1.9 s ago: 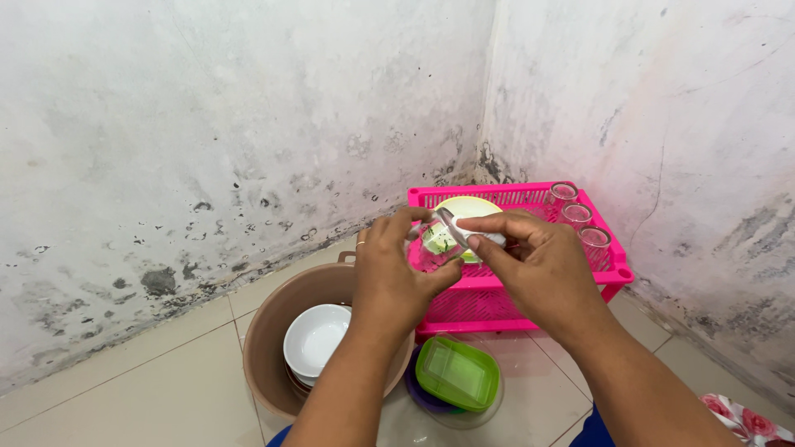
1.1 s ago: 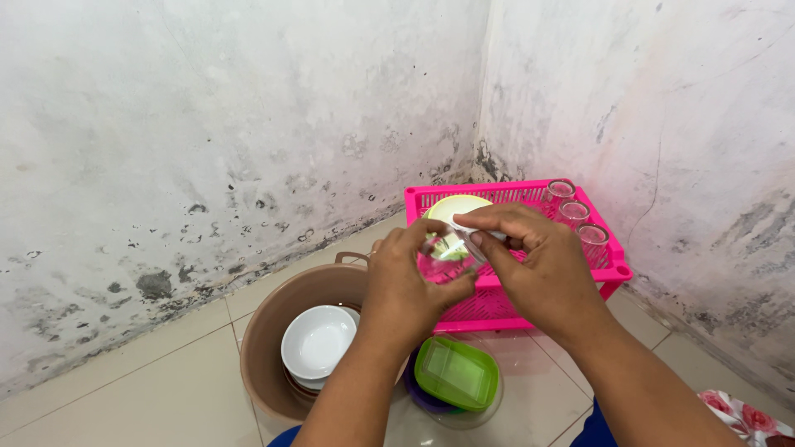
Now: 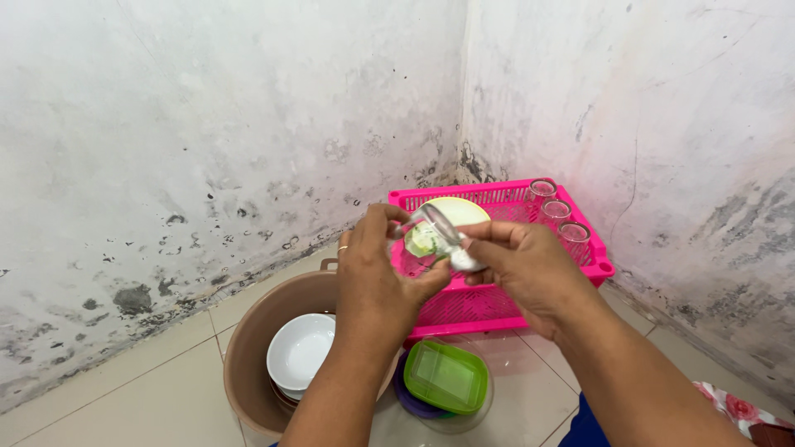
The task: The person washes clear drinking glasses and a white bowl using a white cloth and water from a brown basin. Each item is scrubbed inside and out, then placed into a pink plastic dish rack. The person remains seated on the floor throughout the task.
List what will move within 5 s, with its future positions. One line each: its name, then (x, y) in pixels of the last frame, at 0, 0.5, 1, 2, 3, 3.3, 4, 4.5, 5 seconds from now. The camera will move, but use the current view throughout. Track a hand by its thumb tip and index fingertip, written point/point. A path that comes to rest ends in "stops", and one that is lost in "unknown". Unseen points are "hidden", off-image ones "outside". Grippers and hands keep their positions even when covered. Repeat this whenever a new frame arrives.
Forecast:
clear drinking glass with green print: (426, 240) (429, 269) (415, 266) (430, 272) (381, 250) (433, 269) (426, 269) (398, 253) (404, 265)
small white cloth: (466, 255) (429, 230) (424, 237) (448, 231) (401, 275) (445, 230) (431, 231) (430, 261) (436, 267)
left hand: (444, 268)/(404, 222) (396, 231)/(426, 247) (383, 229)/(421, 247) (400, 220)/(433, 238) (342, 210)/(387, 220) (403, 220)/(443, 243) (401, 222)/(430, 243) (366, 215)/(392, 225) (369, 230)/(397, 240)
right hand: (464, 241)/(451, 237) (451, 243)/(431, 222) (441, 265)/(416, 246) (456, 241)/(437, 216) (424, 297)/(396, 279) (457, 240)/(437, 219) (449, 242)/(431, 224) (436, 269)/(422, 247) (439, 269)/(429, 257)

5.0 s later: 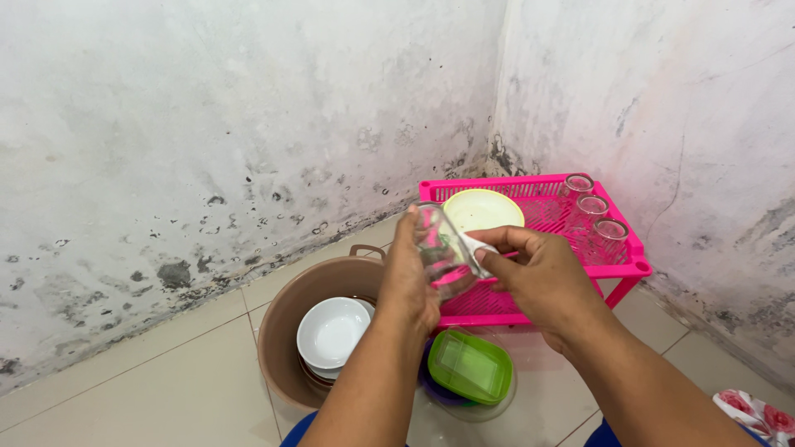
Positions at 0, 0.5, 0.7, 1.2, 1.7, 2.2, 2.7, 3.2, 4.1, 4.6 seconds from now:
clear drinking glass with green print: (442, 250) (423, 238) (437, 238) (453, 239) (436, 252) (434, 247) (413, 254) (416, 253) (438, 260) (445, 259)
small white cloth: (477, 252) (419, 252) (425, 232) (427, 230) (422, 243) (416, 256) (411, 270) (417, 272) (426, 262) hidden
left hand: (411, 213)/(436, 225) (382, 212)/(398, 215) (400, 205)/(430, 214) (409, 203)/(436, 215) (401, 203)/(412, 207) (394, 197)/(405, 214) (377, 200)/(382, 213) (381, 207)/(390, 216) (408, 210)/(409, 214) (422, 211)/(429, 215)
right hand: (481, 255)/(470, 243) (453, 302)/(423, 267) (458, 316)/(415, 253) (468, 292)/(434, 220) (443, 309)/(410, 242) (449, 299)/(402, 239) (447, 321)/(405, 263) (438, 302)/(417, 254) (434, 294)/(405, 252) (447, 309)/(406, 253)

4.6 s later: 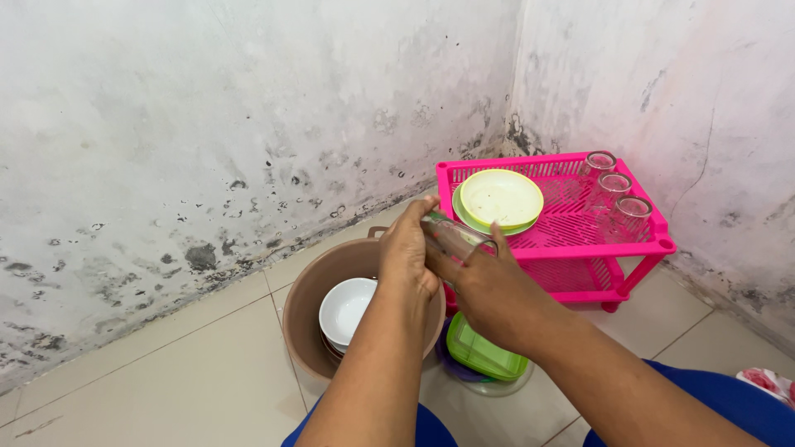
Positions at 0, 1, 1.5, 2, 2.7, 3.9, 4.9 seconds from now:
clear drinking glass with green print: (456, 241) (439, 246) (434, 241) (423, 242) (439, 247) (440, 250) (468, 264)
small white cloth: hidden hidden (420, 248) (485, 231) (468, 226) (455, 225) (476, 216)
left hand: (431, 193)/(438, 197) (412, 193)/(418, 207) (402, 195)/(410, 204) (396, 191)/(396, 204) (407, 179)/(417, 202) (404, 180)/(426, 205) (446, 185)/(461, 206)
right hand: (459, 289)/(416, 235) (433, 293)/(403, 230) (433, 282)/(411, 244) (500, 238)/(484, 213) (465, 240)/(453, 213) (469, 258)/(449, 231) (479, 237)/(462, 198)

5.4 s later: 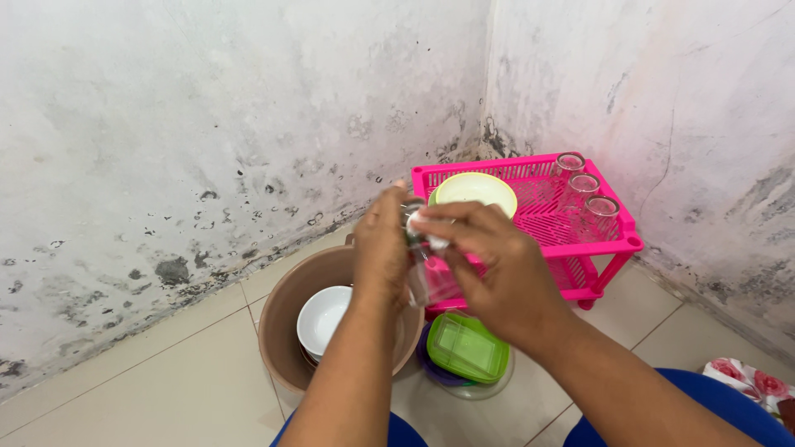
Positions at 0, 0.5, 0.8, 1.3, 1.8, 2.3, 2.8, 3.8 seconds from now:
clear drinking glass with green print: (427, 255) (409, 240) (429, 246) (424, 248) (428, 242) (436, 257) (440, 236) (444, 217)
small white cloth: (424, 230) (447, 236) (458, 234) (434, 224) (439, 227) (443, 229) (447, 230) (462, 206)
left hand: (396, 188)/(415, 201) (361, 181)/(395, 192) (382, 184)/(414, 199) (381, 184)/(418, 198) (369, 182)/(413, 177) (417, 211)/(430, 219) (397, 188)/(437, 192) (444, 253)/(431, 201)
right hand: (448, 256)/(418, 225) (460, 252)/(435, 227) (460, 275)/(422, 208) (451, 252)/(426, 212) (439, 251)/(426, 224) (451, 241)/(426, 218) (456, 251)/(441, 232) (475, 216)/(462, 194)

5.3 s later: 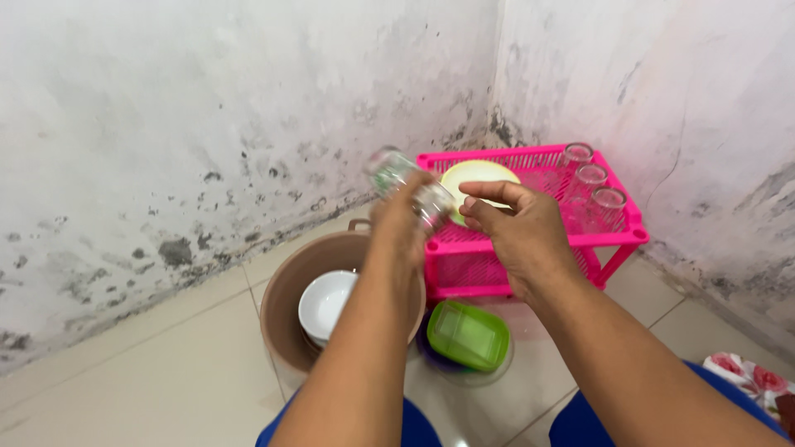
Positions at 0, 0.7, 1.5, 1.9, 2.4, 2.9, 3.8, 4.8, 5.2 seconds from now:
clear drinking glass with green print: (407, 187) (315, 256) (315, 260) (313, 265) (313, 266) (314, 259) (320, 248) (414, 184) (447, 200)
small white cloth: (431, 201) (342, 246) (340, 250) (338, 255) (340, 255) (341, 249) (345, 245) (460, 200) (468, 205)
left hand: (429, 180)/(424, 179) (319, 226)/(326, 232) (317, 229)/(322, 242) (314, 236)/(321, 244) (318, 234)/(324, 244) (320, 231)/(324, 243) (321, 223)/(325, 235) (414, 151)/(422, 166) (417, 147)/(445, 163)
right hand: (469, 207)/(465, 196) outside/(369, 391) outside/(351, 383) outside/(345, 391) outside/(346, 388) outside/(354, 395) outside/(352, 414) (466, 204)/(454, 191) (473, 199)/(460, 177)

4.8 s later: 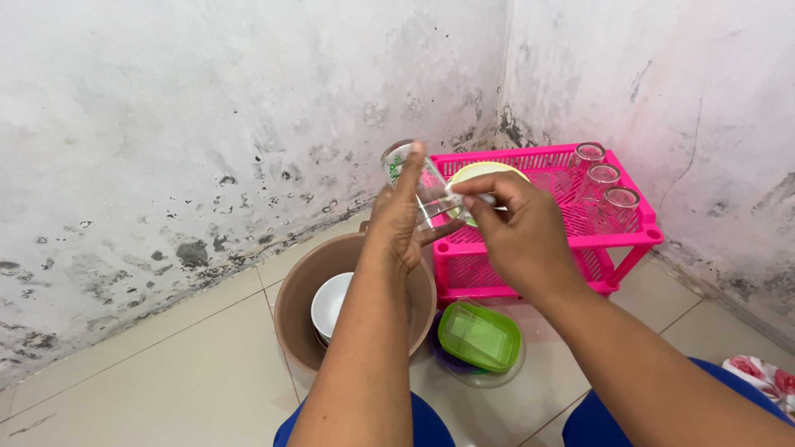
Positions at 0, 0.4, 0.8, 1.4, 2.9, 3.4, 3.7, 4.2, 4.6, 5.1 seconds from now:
clear drinking glass with green print: (419, 185) (451, 200) (437, 200) (429, 202) (458, 201) (448, 190) (469, 211) (448, 200) (447, 218) (437, 217)
small white cloth: (465, 200) (472, 205) (473, 183) (461, 209) (509, 177) (488, 199) (483, 189) (487, 209) (469, 194) (467, 199)
left hand: (419, 153)/(427, 168) (421, 149)/(450, 164) (413, 151)/(435, 175) (396, 155)/(426, 178) (492, 207)/(457, 181) (466, 220)/(439, 172) (480, 241)/(462, 190) (474, 213)/(431, 179) (423, 163)/(448, 186) (414, 160)/(437, 184)
right hand: (470, 204)/(459, 192) (477, 199)/(464, 178) (487, 188)/(479, 164) (457, 214)/(458, 205) (513, 172)/(506, 159) (494, 197)/(482, 186) (492, 193)/(479, 184) (495, 201)/(480, 190) (477, 205)/(462, 190) (475, 196)/(474, 190)

